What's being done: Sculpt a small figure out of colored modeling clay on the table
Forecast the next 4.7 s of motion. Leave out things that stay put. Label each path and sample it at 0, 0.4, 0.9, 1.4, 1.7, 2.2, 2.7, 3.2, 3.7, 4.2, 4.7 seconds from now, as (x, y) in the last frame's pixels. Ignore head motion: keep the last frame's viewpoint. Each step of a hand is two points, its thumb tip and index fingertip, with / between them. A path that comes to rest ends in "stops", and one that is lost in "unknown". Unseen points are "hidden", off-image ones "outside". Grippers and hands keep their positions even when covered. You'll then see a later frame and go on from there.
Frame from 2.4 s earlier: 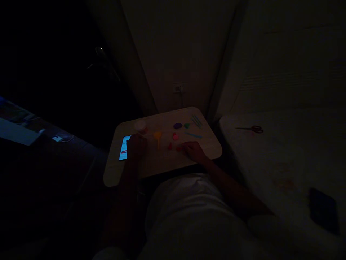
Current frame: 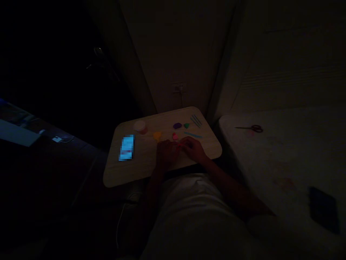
left hand: (179, 147)/(177, 146) (177, 148)/(177, 147) (176, 147)/(176, 147) (176, 148)/(176, 147) (175, 147)/(175, 148) (176, 148)/(176, 148) (177, 149)/(177, 151) (174, 147)/(175, 151) stops
right hand: (180, 146)/(180, 143) (179, 148)/(180, 144) (179, 147)/(180, 147) (180, 147)/(180, 146) (180, 146)/(180, 147) (179, 147)/(179, 148) (179, 150)/(177, 147) (183, 143)/(182, 150) (182, 144)/(182, 149) (182, 146)/(183, 146) (183, 143)/(184, 150)

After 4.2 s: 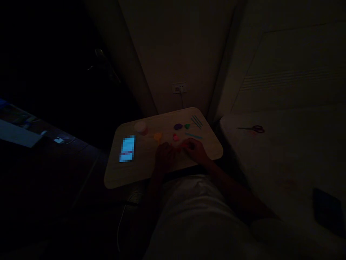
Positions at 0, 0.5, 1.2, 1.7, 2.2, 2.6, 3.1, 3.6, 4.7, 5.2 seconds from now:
left hand: (175, 148)/(175, 153) (175, 148)/(174, 154) (178, 152)/(179, 151) (170, 146)/(169, 144) (170, 146)/(167, 146) (172, 148)/(168, 149) (171, 149)/(168, 148) (176, 149)/(173, 148) (176, 149)/(177, 148) (177, 149)/(178, 147)
right hand: (183, 147)/(184, 147) (184, 143)/(185, 151) (185, 142)/(184, 148) (187, 140)/(186, 141) (186, 141)/(185, 141) (186, 142)/(186, 142) (186, 142)/(185, 142) (185, 143)/(183, 144) (182, 148)/(180, 147) (182, 148)/(181, 147)

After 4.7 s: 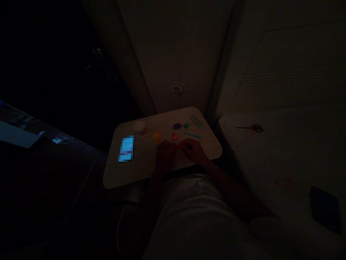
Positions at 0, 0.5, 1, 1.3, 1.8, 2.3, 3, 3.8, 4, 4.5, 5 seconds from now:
left hand: (175, 148)/(176, 148) (176, 149)/(177, 147) (176, 150)/(178, 145) (177, 149)/(177, 146) (177, 149)/(176, 146) (177, 148)/(176, 147) (178, 149)/(177, 149) (177, 149)/(176, 147) (177, 149)/(177, 148) (179, 151)/(176, 146) (172, 147)/(169, 146)

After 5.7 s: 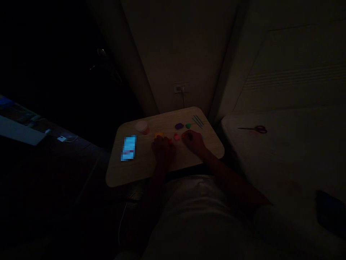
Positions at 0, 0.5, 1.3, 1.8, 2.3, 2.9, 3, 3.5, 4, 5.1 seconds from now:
left hand: (171, 143)/(168, 142) (173, 142)/(170, 142) (175, 140)/(172, 141) (175, 141)/(173, 141) (174, 140)/(172, 141) (175, 141)/(174, 141) (175, 141)/(174, 140) (173, 139)/(173, 139) stops

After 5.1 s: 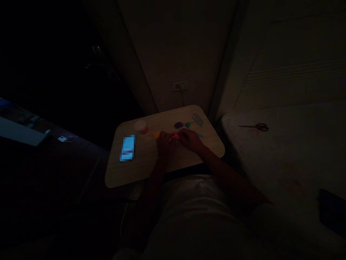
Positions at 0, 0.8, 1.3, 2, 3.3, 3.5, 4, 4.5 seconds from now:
left hand: (175, 136)/(174, 137) (175, 136)/(175, 137) (176, 137)/(176, 137) (169, 137)/(167, 134) (171, 143)/(169, 140) (170, 143)/(169, 140) (170, 146)/(172, 143) (174, 144)/(175, 141)
right hand: (178, 137)/(177, 135) (179, 137)/(178, 136) (178, 137)/(177, 134) (177, 135)/(177, 134) (182, 139)/(180, 131) (182, 137)/(181, 132) (188, 132)/(189, 131) (178, 151)/(176, 145)

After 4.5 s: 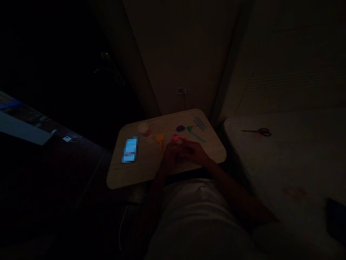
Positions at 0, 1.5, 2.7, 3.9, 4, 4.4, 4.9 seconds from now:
left hand: (176, 147)/(177, 144) (185, 155)/(184, 149) (181, 150)/(181, 155) (178, 150)/(178, 149) (178, 150)/(177, 149) (177, 150)/(177, 150) (175, 149)/(176, 147)
right hand: (180, 154)/(178, 148) (181, 150)/(180, 156) (184, 150)/(188, 154) (183, 148)/(180, 147) (183, 148)/(180, 147) (182, 150)/(179, 144) (182, 148)/(180, 147)

